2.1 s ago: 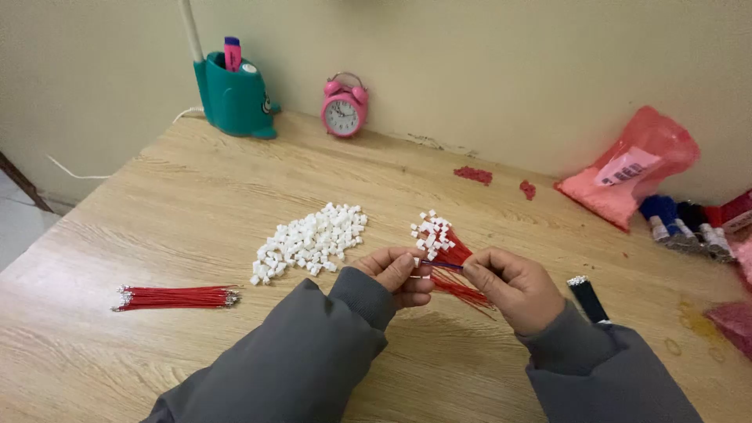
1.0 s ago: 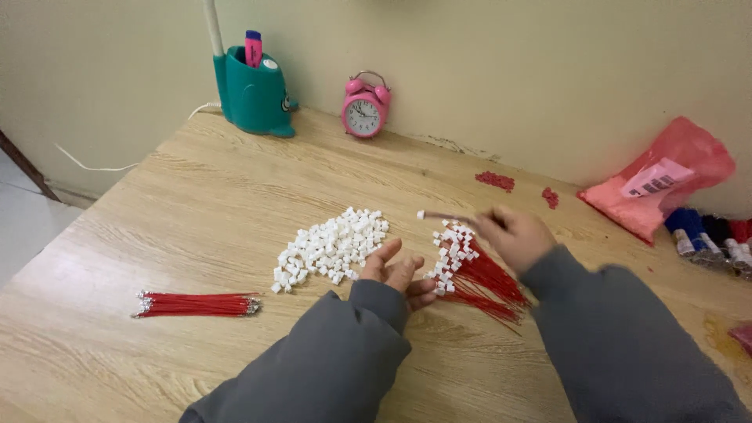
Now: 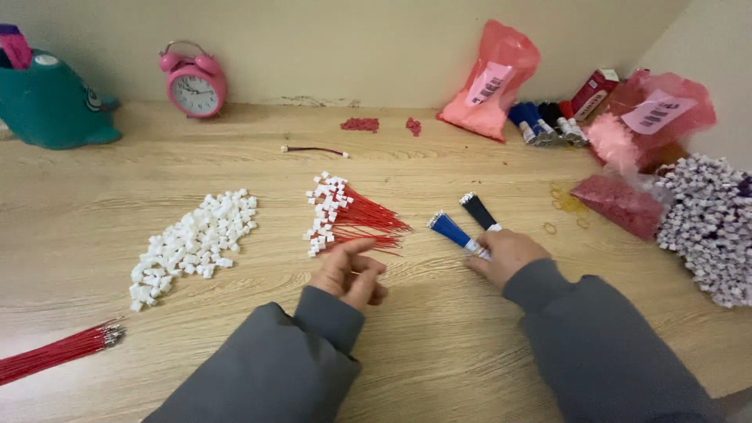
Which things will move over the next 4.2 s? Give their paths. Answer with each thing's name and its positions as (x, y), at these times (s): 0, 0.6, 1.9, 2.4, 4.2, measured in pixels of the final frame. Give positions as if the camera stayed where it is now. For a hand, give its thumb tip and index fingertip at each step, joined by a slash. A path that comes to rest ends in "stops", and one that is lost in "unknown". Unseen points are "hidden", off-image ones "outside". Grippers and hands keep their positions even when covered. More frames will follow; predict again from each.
bundle of blue wires: (458, 236) (410, 265) (382, 258) (378, 245) (393, 255)
white printed paper wrapper: (477, 249) (422, 253) (392, 245) (386, 235) (403, 247)
yellow rubber band: hidden (415, 262) (387, 253) (416, 248) hidden
left hand: (374, 268)/(372, 246) (414, 287)/(413, 263) (384, 272)/(381, 246) (372, 268)/(383, 250) (396, 275)/(402, 260)
right hand: (464, 262)/(478, 251) (458, 265)/(468, 240) (403, 268)/(408, 273) (419, 252)/(417, 259) (522, 246)/(522, 253)

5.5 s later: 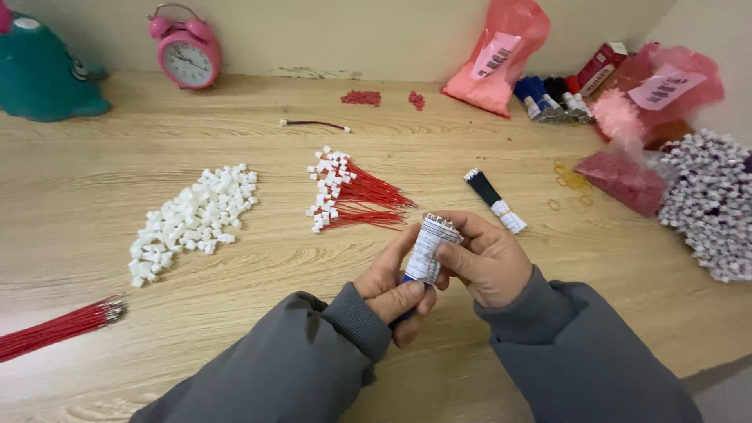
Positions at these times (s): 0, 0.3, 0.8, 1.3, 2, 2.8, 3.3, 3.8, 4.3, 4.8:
bundle of blue wires: (419, 268) (441, 280) (465, 293) (452, 277) (455, 305) (441, 266) (436, 264) (430, 277) (448, 294) (432, 282)
bundle of blue wires: hidden hidden hidden hidden hidden hidden hidden (458, 262) (550, 269) (670, 264)
white printed paper wrapper: (430, 249) (452, 270) (475, 285) outside hidden hidden hidden hidden hidden hidden
left hand: (424, 284)/(419, 222) (433, 304)/(426, 239) (456, 318)/(452, 257) (441, 299)/(451, 262) (446, 320)/(465, 258) (446, 270)/(445, 262) (439, 264)/(440, 275) (422, 262)/(421, 268) (448, 273)/(448, 280) (426, 262)/(428, 272)
right hand: (433, 248)/(430, 217) (490, 249)/(491, 233) (491, 297)/(506, 289) outside (454, 321)/(453, 300) (452, 291)/(440, 296) (450, 288)/(441, 300) (454, 282)/(438, 280) (539, 274)/(522, 295) (626, 272)/(616, 283)

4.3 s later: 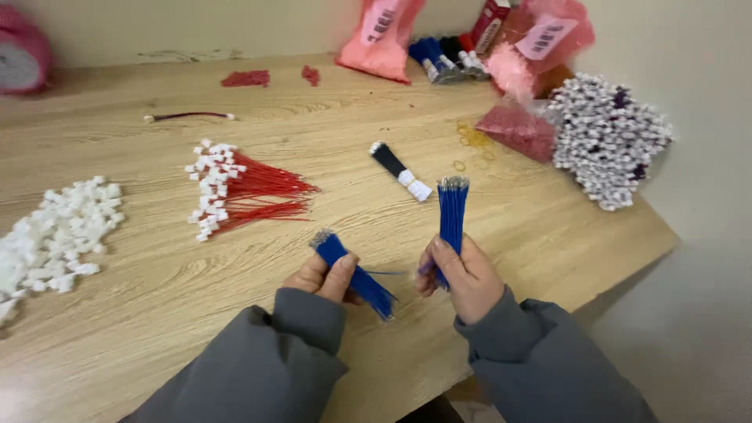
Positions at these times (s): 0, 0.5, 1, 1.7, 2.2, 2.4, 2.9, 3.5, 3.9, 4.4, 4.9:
bundle of blue wires: (354, 276) (334, 268) (304, 264) (288, 269) (294, 139) (273, 118) (268, 145) (251, 184) (243, 183) (242, 195) (240, 189)
bundle of blue wires: (450, 230) (544, 206) (493, 220) stops
pile of red wires with white connectors: (244, 189) (244, 189) (244, 189) (244, 189) (246, 188) (260, 187) (265, 255) (242, 297) stops
left hand: (349, 256)/(353, 261) (323, 249)/(329, 258) (296, 244)/(301, 248) (285, 240)/(270, 228) (227, 189)/(213, 164) (263, 186)/(246, 151) (270, 257)/(248, 216) (235, 226)/(236, 215) (232, 243)/(223, 238) (212, 215)/(212, 208) (197, 217)/(206, 204)
right hand: (435, 238)/(424, 262) (505, 221)/(497, 235) (491, 228)/(513, 223) (250, 261)/(236, 247) (267, 103)/(259, 115) (258, 93)/(255, 119) (244, 128)/(254, 152) (227, 191)/(236, 196) (227, 192)/(232, 199) (213, 202)/(225, 203) (220, 199)/(224, 198)

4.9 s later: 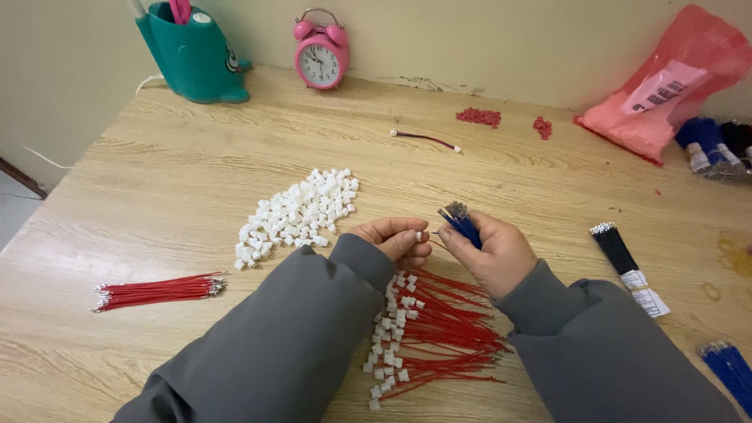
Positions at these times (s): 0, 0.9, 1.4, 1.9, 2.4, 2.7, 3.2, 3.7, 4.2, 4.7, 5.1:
bundle of blue wires: (465, 228) (460, 237) (449, 238) (526, 190) (457, 229) (451, 230) (451, 229) (453, 232) (451, 232) (464, 225) (461, 227)
red wire with a white connector: (438, 244) (442, 244) (445, 243) (451, 231) (440, 230) stops
red wire with a white connector: hidden hidden hidden hidden hidden hidden (438, 258) (429, 266) (436, 269) (455, 258) (439, 246)
red wire with a white connector: hidden hidden hidden hidden hidden hidden hidden (465, 317) (467, 314) (486, 301) (492, 313)
left hand: (414, 236)/(422, 226) (413, 237)/(422, 229) (420, 236)/(426, 230) (406, 222)/(409, 209) (404, 262)/(406, 256) (411, 249)/(412, 245) (422, 239)/(424, 238) (414, 224)/(414, 232) (420, 230)/(419, 233) (411, 221)/(418, 226) (412, 223)/(418, 226)
right hand: (445, 231)/(446, 230) (442, 242)/(447, 238) (440, 246)/(441, 237) (505, 181)/(498, 186) (446, 224)/(451, 244) (442, 233)/(447, 251) (440, 233)/(449, 250) (441, 235)/(448, 258) (439, 235)/(443, 252) (443, 234)/(447, 229) (439, 234)/(440, 230)

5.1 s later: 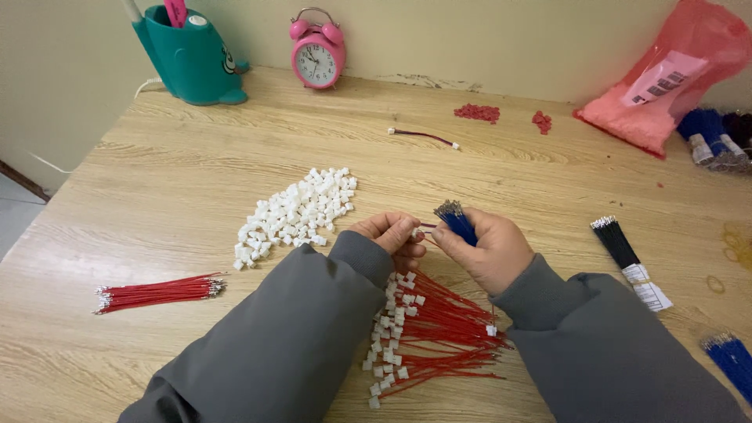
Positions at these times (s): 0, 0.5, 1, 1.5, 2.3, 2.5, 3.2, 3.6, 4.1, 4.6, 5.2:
bundle of blue wires: (459, 224) (458, 226) (449, 230) (519, 181) (502, 254) (532, 223) (517, 240) (512, 230) (484, 228) (469, 238) (481, 235)
red wire with a white connector: (435, 243) (429, 236) (429, 233) (444, 231) (458, 246) stops
red wire with a white connector: (492, 310) (490, 302) (487, 294) (484, 286) (494, 230) (497, 216) (442, 204) (447, 211) (452, 227) (455, 222) (465, 217)
left hand: (411, 221)/(417, 224) (408, 219)/(417, 224) (415, 220)/(418, 226) (402, 203)/(400, 207) (428, 241)/(438, 231) (458, 261)/(458, 241) (412, 222)/(416, 215) (419, 227)/(422, 222) (429, 231)/(434, 225) (436, 235)/(433, 234) (426, 233)/(428, 230)
right hand: (437, 232)/(439, 228) (435, 232)/(440, 231) (432, 236)/(443, 233) (492, 178)/(488, 191) (490, 271)/(503, 264) (500, 212)/(504, 221) (509, 190)/(497, 210) (502, 208)/(491, 216) (469, 222)/(463, 229) (449, 233)/(451, 241) (450, 240)/(455, 232)

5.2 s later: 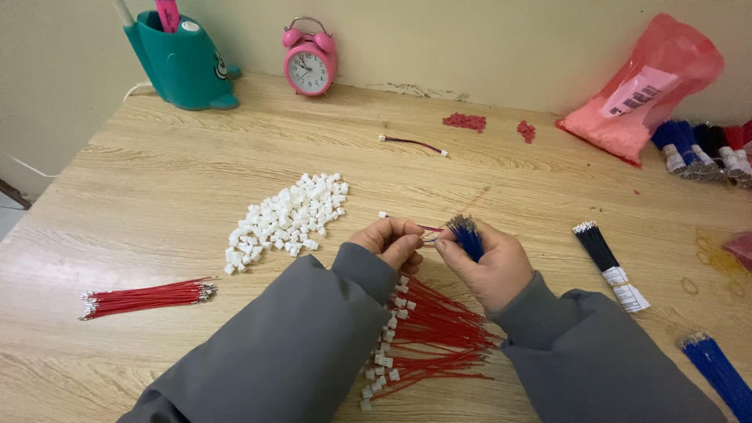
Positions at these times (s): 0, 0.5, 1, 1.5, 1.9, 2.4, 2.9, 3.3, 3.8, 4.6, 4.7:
bundle of blue wires: (468, 239) (462, 246) (460, 245) (457, 243) (462, 242) (461, 243) (455, 247) (543, 213) (490, 236) (443, 218) (448, 229)
red wire with a white connector: (452, 221) (438, 242) (440, 242) (441, 255) (442, 250) (444, 251) (458, 275) (428, 234) (425, 221) stops
left hand: (415, 237)/(417, 234) (413, 234)/(420, 233) (415, 238)/(422, 238) (421, 243)/(425, 242) (416, 241)/(421, 238) (418, 239)/(424, 238) (425, 243)/(426, 240) (386, 214)/(387, 209) (406, 271)/(403, 256) (402, 273)/(407, 268) (404, 275)/(408, 267)
right hand: (438, 243)/(444, 236) (444, 245)/(445, 242) (439, 247)/(443, 240) (440, 247)/(440, 249) (441, 248)/(442, 243) (441, 251)/(444, 248) (429, 247)/(433, 248) (527, 188)/(514, 200) (482, 211)/(469, 219) (428, 218)/(429, 225) (430, 230)/(434, 240)

